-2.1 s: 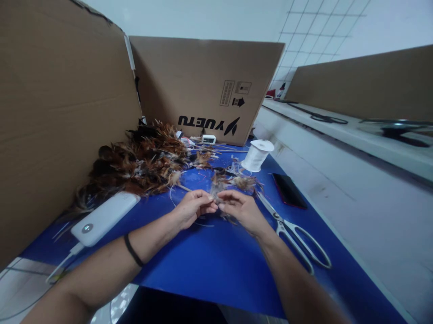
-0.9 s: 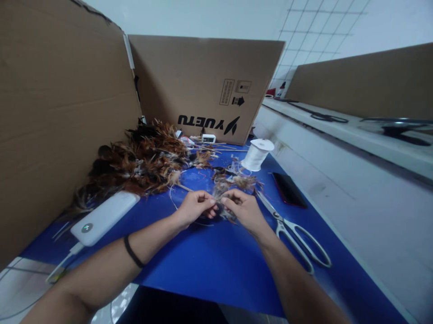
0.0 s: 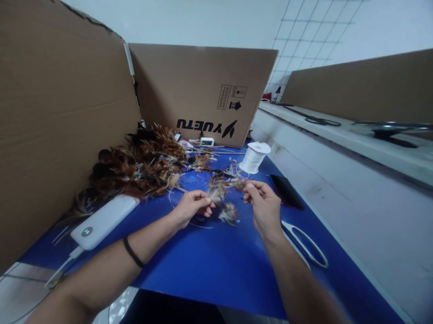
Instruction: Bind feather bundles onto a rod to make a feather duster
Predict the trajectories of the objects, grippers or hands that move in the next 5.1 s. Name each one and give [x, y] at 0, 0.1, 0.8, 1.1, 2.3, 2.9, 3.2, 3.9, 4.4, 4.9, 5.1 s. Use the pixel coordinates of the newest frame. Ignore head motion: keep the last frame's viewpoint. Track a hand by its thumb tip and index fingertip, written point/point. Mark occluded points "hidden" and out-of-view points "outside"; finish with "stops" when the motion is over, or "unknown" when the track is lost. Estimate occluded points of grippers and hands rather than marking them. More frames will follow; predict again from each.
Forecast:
small brown feather bundle: [216, 193] [215, 191] [219, 198] [219, 197] [217, 192] [202, 174] [197, 172] [197, 171] [208, 183] stops
left hand: [214, 200]/[211, 203] [213, 198]/[211, 201] [211, 204]/[213, 210] [212, 206]/[214, 209] [216, 202]/[214, 208] [202, 186]/[203, 190] [198, 183]/[198, 186] [198, 183]/[199, 187] [210, 195]/[211, 199] stops
right hand: [246, 185]/[245, 184] [237, 189]/[236, 190] [216, 201]/[216, 209] [215, 200]/[217, 209] [218, 201]/[218, 202] [227, 200]/[224, 200] [221, 202]/[219, 203] [227, 198]/[226, 201] [226, 199]/[227, 204] [226, 197]/[229, 202] [231, 199]/[229, 198]

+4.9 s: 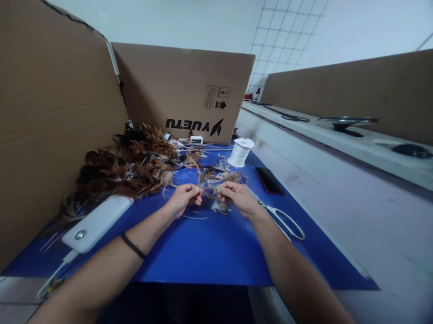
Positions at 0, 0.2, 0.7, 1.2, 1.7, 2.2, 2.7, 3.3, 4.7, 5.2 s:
small brown feather bundle: [200, 177] [200, 177] [207, 183] [207, 186] [208, 185] [209, 184] [209, 183] [203, 180] [196, 174] [195, 172]
left hand: [203, 188]/[202, 194] [202, 187]/[202, 193] [207, 192]/[205, 197] [207, 192]/[206, 197] [207, 193]/[207, 198] [206, 193]/[207, 199] [206, 195]/[208, 201] [202, 190]/[203, 197] [200, 185]/[201, 187] [197, 183]/[199, 187]
right hand: [219, 189]/[221, 193] [222, 190]/[221, 190] [206, 196]/[206, 199] [212, 188]/[213, 193] [212, 189]/[212, 193] [209, 192]/[210, 198] [208, 192]/[211, 197] [224, 184]/[222, 184] [233, 186]/[228, 179] [210, 202]/[209, 205]

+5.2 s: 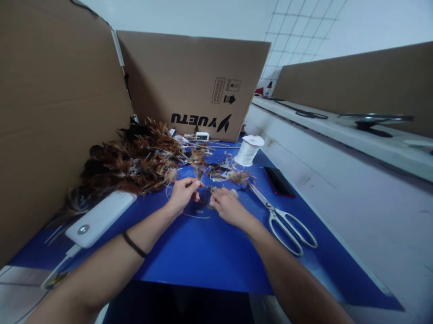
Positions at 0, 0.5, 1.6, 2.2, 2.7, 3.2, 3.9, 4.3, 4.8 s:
small brown feather bundle: [199, 170] [201, 173] [199, 170] [212, 181] [210, 182] [213, 185] [212, 185] [213, 186] [204, 176]
left hand: [201, 183]/[203, 186] [203, 184]/[204, 188] [201, 182]/[199, 186] [210, 193]/[208, 197] [210, 190]/[208, 195] [213, 195]/[211, 200] [213, 195]/[210, 201] [214, 197]/[211, 204] [208, 187]/[206, 191]
right hand: [213, 203]/[213, 206] [213, 207]/[213, 209] [225, 191]/[229, 194] [225, 193]/[223, 196] [215, 197]/[216, 193] [214, 198]/[211, 201] [221, 194]/[217, 195] [218, 196]/[215, 198] [232, 191]/[229, 189]

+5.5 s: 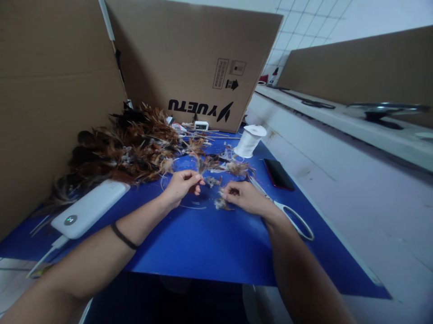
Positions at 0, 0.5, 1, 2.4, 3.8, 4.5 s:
small brown feather bundle: [201, 166] [211, 174] [215, 180] [211, 177] [211, 176] [206, 167]
left hand: [204, 176]/[202, 180] [211, 184]/[210, 189] [215, 190]/[211, 195] [211, 185]/[209, 191] [214, 187]/[208, 195] [207, 178]/[204, 182]
right hand: [225, 196]/[225, 200] [217, 194]/[220, 196] [214, 194]/[216, 197] [219, 184]/[216, 183] [213, 184]/[213, 185] [227, 193]/[222, 192]

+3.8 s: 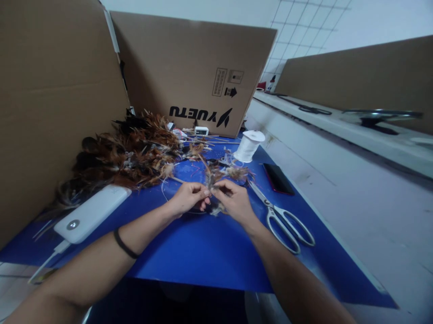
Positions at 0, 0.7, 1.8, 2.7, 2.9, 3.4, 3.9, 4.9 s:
small brown feather bundle: [211, 181] [207, 172] [213, 186] [210, 179] [210, 176] [211, 178] [211, 179] [204, 172]
tuft of grey downy feathers: [218, 209] [218, 209] [211, 203] [225, 187] [221, 187] hidden hidden hidden
left hand: [214, 192]/[209, 200] [207, 183]/[204, 187] [214, 194]/[210, 200] [210, 187]/[207, 192] [210, 187]/[208, 193] [213, 192]/[212, 198] [212, 193]/[212, 199] [205, 183]/[204, 186]
right hand: [214, 189]/[214, 190] [227, 198]/[222, 197] [219, 190]/[219, 194] [223, 189]/[229, 191] [220, 187]/[225, 181] [215, 190]/[216, 187] [214, 191]/[215, 188] [211, 199]/[211, 202]

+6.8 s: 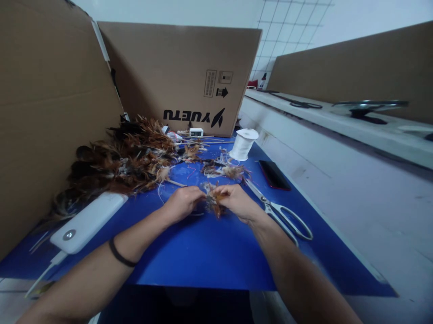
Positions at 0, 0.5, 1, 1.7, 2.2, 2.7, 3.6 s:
small brown feather bundle: [214, 200] [215, 201] [210, 184] [205, 176] [207, 178] stops
left hand: [202, 197]/[206, 200] [202, 200]/[205, 204] [202, 191]/[201, 198] [201, 188]/[199, 195] [202, 190]/[200, 198] [202, 192]/[201, 201] [205, 194]/[203, 202]
right hand: [214, 203]/[211, 200] [211, 200]/[214, 196] [234, 169]/[225, 177] [225, 213]/[224, 217] [216, 202]/[217, 195] [213, 200]/[209, 196] [210, 190]/[214, 187]

